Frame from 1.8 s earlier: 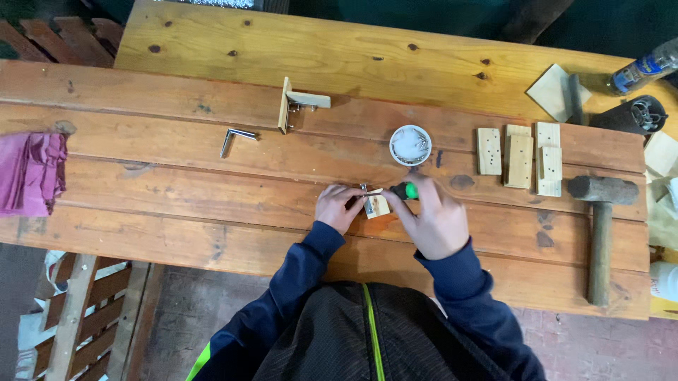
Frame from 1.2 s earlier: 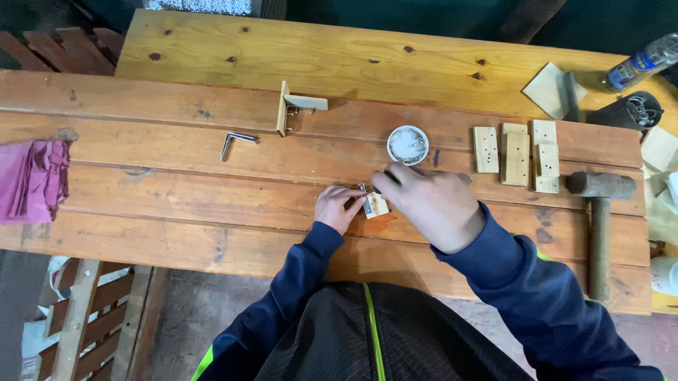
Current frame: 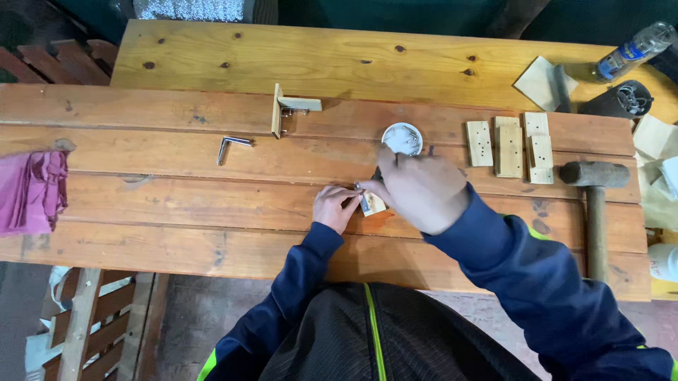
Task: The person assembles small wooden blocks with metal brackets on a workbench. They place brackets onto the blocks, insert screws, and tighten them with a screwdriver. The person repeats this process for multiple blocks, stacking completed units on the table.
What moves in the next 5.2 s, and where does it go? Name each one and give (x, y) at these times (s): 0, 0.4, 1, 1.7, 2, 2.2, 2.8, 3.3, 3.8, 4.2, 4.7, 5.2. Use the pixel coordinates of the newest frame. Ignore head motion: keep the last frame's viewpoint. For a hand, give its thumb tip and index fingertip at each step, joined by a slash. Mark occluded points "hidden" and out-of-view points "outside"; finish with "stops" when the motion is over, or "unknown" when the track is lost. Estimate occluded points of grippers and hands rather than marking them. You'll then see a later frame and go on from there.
screwdriver with green and black handle: (376, 178) (381, 178) (375, 179) (379, 185) (382, 184) (408, 199) (473, 224) (481, 225) stops
short wooden block: (373, 204) (373, 203) (374, 205) (373, 205) (372, 207) (373, 202) (378, 220) (375, 252) stops
metal angle bracket: (362, 199) (363, 197) (364, 201) (364, 200) (363, 200) (363, 198) (369, 215) (376, 238) (376, 238) (376, 238) (376, 238) (372, 247)
long wooden block with drilled holes: (479, 143) (479, 143) (479, 143) (479, 143) (479, 143) (479, 143) (479, 143) (486, 141) (472, 150) (378, 199) stops
left hand: (360, 194)/(358, 194) (361, 195)/(360, 193) (360, 197)/(359, 195) (359, 196)/(362, 192) (359, 197)/(360, 192) (359, 196)/(362, 190) (370, 208)/(371, 205) (376, 230)/(380, 230) (386, 202)/(393, 177) (360, 208)/(354, 197) (352, 220)/(347, 204) (366, 255)/(364, 245)
right hand: (363, 185)/(387, 155) (381, 185)/(395, 165) (369, 188)/(388, 172) (379, 197)/(380, 175) (372, 189)/(390, 182) (416, 205)/(427, 197) (481, 242)/(495, 235) (465, 169)/(484, 157) (459, 172)/(480, 168) (390, 215)/(396, 200) (382, 220)/(390, 190) (379, 230)/(380, 232)

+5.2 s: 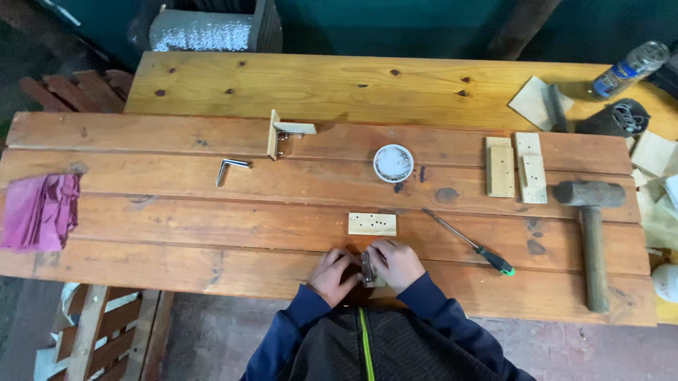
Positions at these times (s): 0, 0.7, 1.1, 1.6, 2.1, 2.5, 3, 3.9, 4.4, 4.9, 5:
short wooden block: (374, 275) (330, 231) (342, 223) (344, 222) (331, 213) (330, 210) (333, 212) (336, 208) (339, 206) (347, 198) (347, 198)
metal angle bracket: (367, 267) (355, 223) (361, 217) (362, 216) (350, 218) (350, 216) (352, 217) (354, 215) (356, 213) (359, 209) (360, 209)
long wooden block with drilled holes: (372, 224) (372, 224) (372, 224) (372, 226) (356, 233) (356, 232) (357, 234) (358, 233) (361, 228) stops
left hand: (359, 275)/(358, 264) (349, 225)/(340, 213) (351, 221)/(343, 205) (362, 231)/(336, 198) (346, 212)/(326, 192) (345, 211)/(331, 194) (347, 213)/(331, 195) (352, 210)/(336, 193) (360, 250)/(351, 229) (365, 245)/(364, 218) (365, 244)/(363, 217)
right hand: (371, 250)/(372, 252) (363, 228)/(361, 222) (376, 220)/(374, 213) (377, 220)/(376, 214) (362, 231)/(365, 225) (364, 228)/(365, 224) stops

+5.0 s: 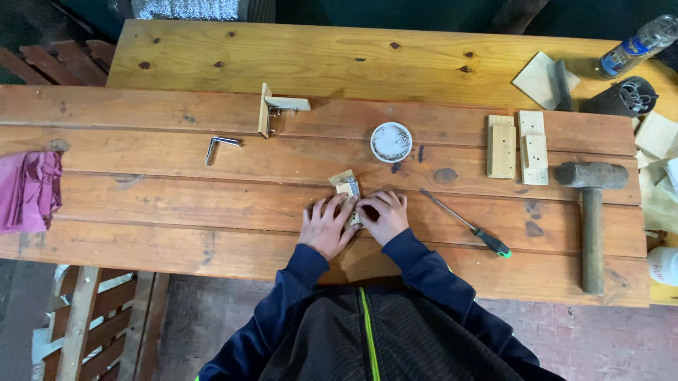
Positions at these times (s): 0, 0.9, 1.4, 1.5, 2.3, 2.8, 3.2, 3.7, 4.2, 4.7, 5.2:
small metal screw: hidden hidden hidden hidden hidden hidden hidden hidden (370, 189) (361, 203) (357, 200)
left hand: (358, 225)/(357, 197) (358, 229)/(353, 196) (354, 223)/(355, 196) (355, 223)/(356, 196) (359, 231)/(356, 195) (360, 229)/(356, 194) (359, 228)/(356, 194) (359, 230)/(356, 198) (352, 213)/(353, 202) (350, 210)/(351, 203) (357, 203)/(354, 199)
right hand: (360, 207)/(359, 205) (359, 209)/(361, 207) (360, 207)/(361, 208) (360, 208)/(360, 207) (359, 208)/(360, 207) (359, 208)/(360, 207) (360, 205)/(361, 205) (400, 142)/(398, 144) (367, 188)/(368, 186) (366, 201)/(364, 202) (361, 201)/(362, 200)

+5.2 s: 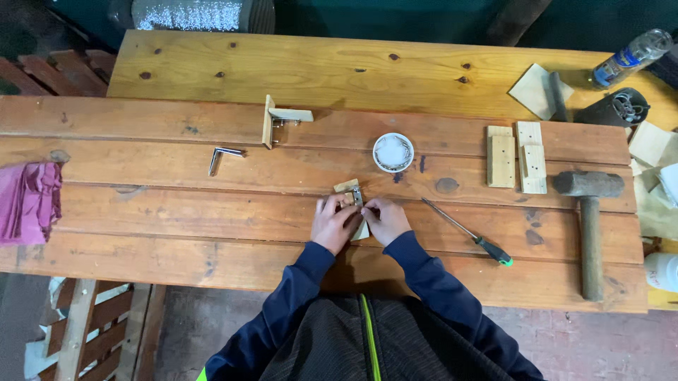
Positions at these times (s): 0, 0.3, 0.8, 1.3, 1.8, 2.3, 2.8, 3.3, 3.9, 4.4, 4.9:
screwdriver with green and black handle: (472, 236) (472, 236) (469, 236) (396, 217) (389, 215) (380, 212) (369, 212) (359, 208) (360, 211) (414, 215) (434, 211)
right hand: (364, 210)/(365, 209) (365, 210)/(366, 211) (482, 255)/(483, 240) (395, 217)/(412, 199) (392, 216)/(405, 201) (379, 213)/(386, 195) (382, 210)/(391, 204) (370, 208)/(365, 199) (370, 209)/(379, 207) (424, 219)/(429, 216) (440, 204)/(447, 196)

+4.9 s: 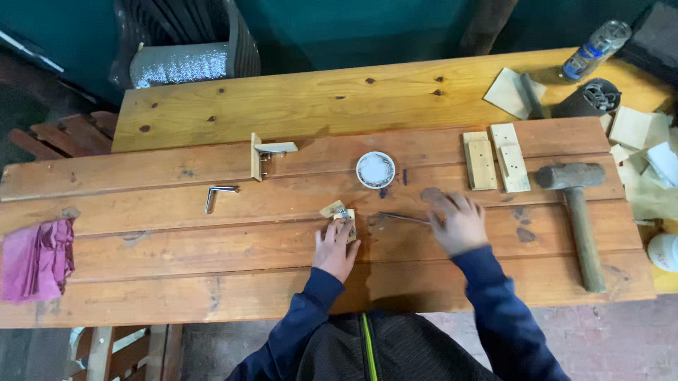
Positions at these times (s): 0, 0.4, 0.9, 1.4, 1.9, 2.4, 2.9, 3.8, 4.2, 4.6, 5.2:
short wooden block: (332, 208) (329, 210) (333, 203) (333, 206) (330, 209) (356, 208) (341, 210) (330, 214) stops
metal angle bracket: (344, 214) (342, 215) (347, 214) (349, 216) (342, 220) (345, 224) (345, 225) (338, 226) stops
long wooden block with drilled holes: (346, 228) (345, 229) (347, 226) (347, 228) (335, 231) (333, 230) (334, 233) (334, 238) stops
left hand: (358, 240)/(352, 222) (359, 244)/(351, 224) (355, 240)/(340, 217) (353, 241)/(345, 226) (343, 241)/(344, 224) (345, 245)/(342, 229) (353, 246)/(336, 230) (346, 250)/(340, 234) stops
right hand: (430, 215)/(436, 206) (386, 171)/(388, 170) (386, 168)/(383, 166) (388, 170)/(388, 168) (384, 172)/(387, 177) (378, 191)/(378, 190) (354, 198)/(354, 196) (341, 201)/(341, 200) (337, 203)/(337, 203) (337, 202)/(336, 202) (360, 224)/(358, 218)

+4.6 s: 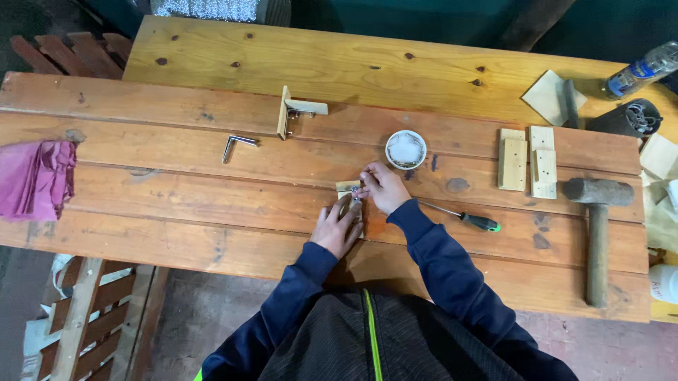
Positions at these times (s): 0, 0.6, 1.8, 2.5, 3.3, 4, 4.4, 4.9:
screwdriver with green and black handle: (457, 215) (457, 215) (457, 215) (457, 215) (449, 211) (384, 191) (385, 193) (373, 192)
small metal screw: hidden (377, 200) (354, 193) stops
left hand: (362, 224)/(361, 204) (362, 224)/(363, 205) (353, 207)/(352, 200) (354, 202)/(354, 196) stops
right hand: (361, 174)/(359, 174) (379, 201)/(377, 194) (358, 197)/(367, 186) (356, 198)/(364, 194) (457, 219)/(480, 202) (383, 187)/(396, 173) (371, 192)/(391, 184) (367, 199)/(386, 183)

